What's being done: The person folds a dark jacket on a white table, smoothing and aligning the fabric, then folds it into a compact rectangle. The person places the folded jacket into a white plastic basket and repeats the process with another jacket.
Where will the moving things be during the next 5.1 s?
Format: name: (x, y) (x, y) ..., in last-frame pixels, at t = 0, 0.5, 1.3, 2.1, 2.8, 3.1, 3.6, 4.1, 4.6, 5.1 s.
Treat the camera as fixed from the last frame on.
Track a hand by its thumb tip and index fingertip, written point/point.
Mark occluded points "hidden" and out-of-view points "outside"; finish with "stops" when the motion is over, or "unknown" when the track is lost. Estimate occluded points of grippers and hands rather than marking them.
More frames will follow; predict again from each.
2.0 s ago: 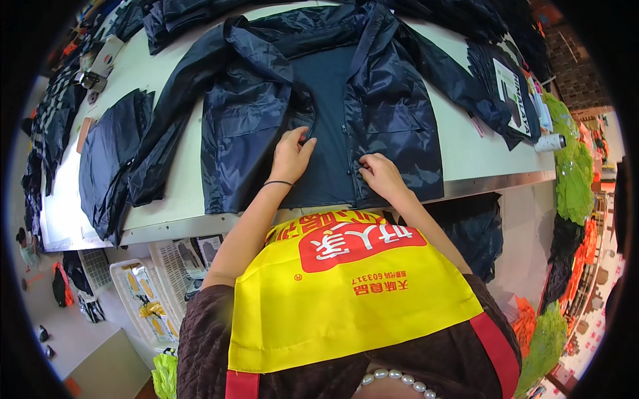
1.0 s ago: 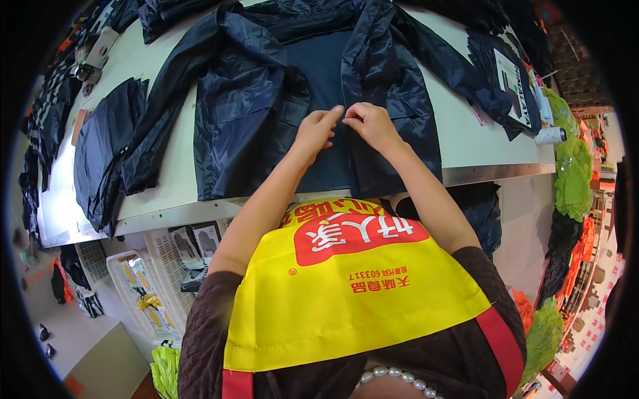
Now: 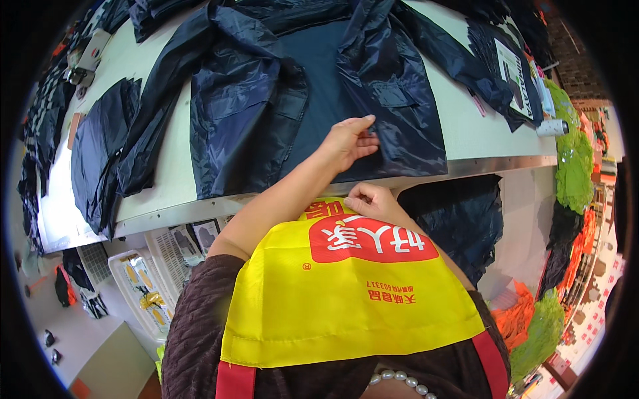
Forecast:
dark navy jacket: (319, 95) (310, 96) (306, 98) (321, 95) (326, 94) (325, 95) (324, 95) (330, 87) (337, 80) (318, 80)
left hand: (372, 117)/(371, 126) (344, 151)/(339, 145) (319, 160)/(313, 160) (336, 135)/(342, 142) (345, 139)/(352, 142) (348, 139)/(352, 144) (354, 148)/(360, 154) (345, 144)/(351, 150) (328, 148)/(332, 153) (304, 155)/(299, 159)
right hand: (351, 194)/(357, 196) (363, 145)/(360, 150) (330, 139)/(332, 135) (352, 135)/(353, 130) (362, 148)/(358, 148) (358, 148)/(361, 148) (362, 141)/(365, 145) (362, 166)/(360, 152) (347, 150)/(347, 148) (435, 50)/(433, 39)

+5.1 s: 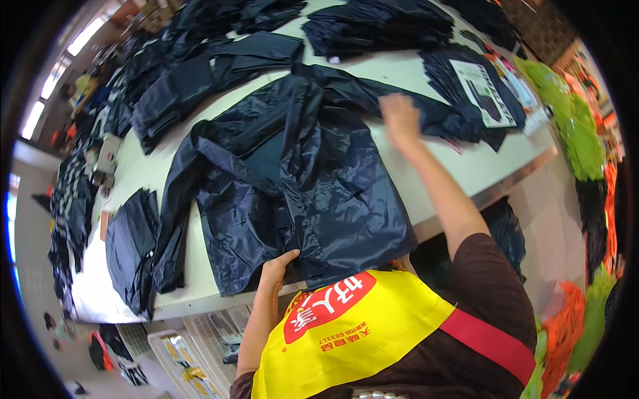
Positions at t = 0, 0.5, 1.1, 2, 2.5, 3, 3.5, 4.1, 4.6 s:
dark navy jacket: (295, 180) (248, 185) (244, 189) (285, 192) (307, 196) (275, 206) (246, 223) (274, 215) (281, 208)
left hand: (295, 248)/(295, 250) (232, 243)/(229, 252) (205, 232)/(196, 232) (202, 262)/(201, 258) (204, 262)/(205, 255) (194, 242)/(199, 237) (202, 248)/(208, 243) (209, 265)/(208, 248) (201, 255)/(192, 246)
right hand: (387, 114)/(382, 104) (409, 135)/(406, 116) (445, 222)/(437, 216) (401, 76)/(398, 71) (451, 148)/(452, 133) (290, 189)/(284, 174) (251, 266)/(247, 260) (231, 248)/(237, 242) (372, 129)/(381, 125)

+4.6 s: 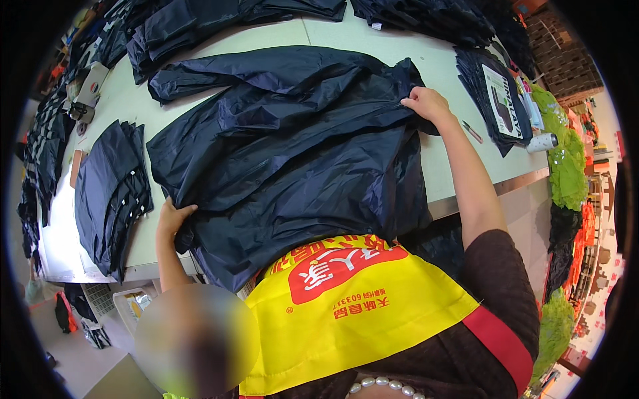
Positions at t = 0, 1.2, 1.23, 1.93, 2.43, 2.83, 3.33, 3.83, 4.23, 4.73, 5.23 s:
dark navy jacket: (300, 160) (278, 138) (282, 136) (297, 129) (287, 136) (273, 144) (255, 149) (243, 154) (236, 147) (243, 146) (257, 149)
left hand: (190, 207)/(178, 196) (149, 84)/(139, 81) (153, 83)/(139, 77) (316, 114)/(315, 112) (316, 121)/(308, 117) (321, 111)/(310, 107) (173, 210)/(170, 205) (170, 192)/(168, 191) (175, 184)/(173, 185) (174, 181)/(171, 186) (175, 212)/(171, 207)
right hand: (406, 100)/(414, 99) (357, 30)/(360, 20) (355, 33)/(359, 18) (377, 94)/(375, 89) (380, 99)/(381, 96) (388, 89)/(390, 84) (241, 155)/(238, 152) (252, 145)/(250, 137) (257, 134)/(257, 130) (254, 136)/(257, 130) (310, 143)/(309, 116)

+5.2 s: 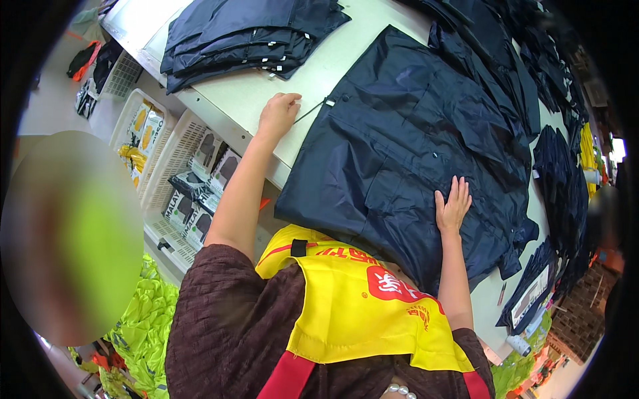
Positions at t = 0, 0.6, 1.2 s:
dark navy jacket: (414, 155) (419, 179) (420, 173)
left hand: (298, 106)/(299, 98) (290, 101)/(289, 100) (301, 118)/(296, 113)
right hand: (437, 192)/(456, 177) (490, 257)/(503, 254) (496, 296)/(495, 299)

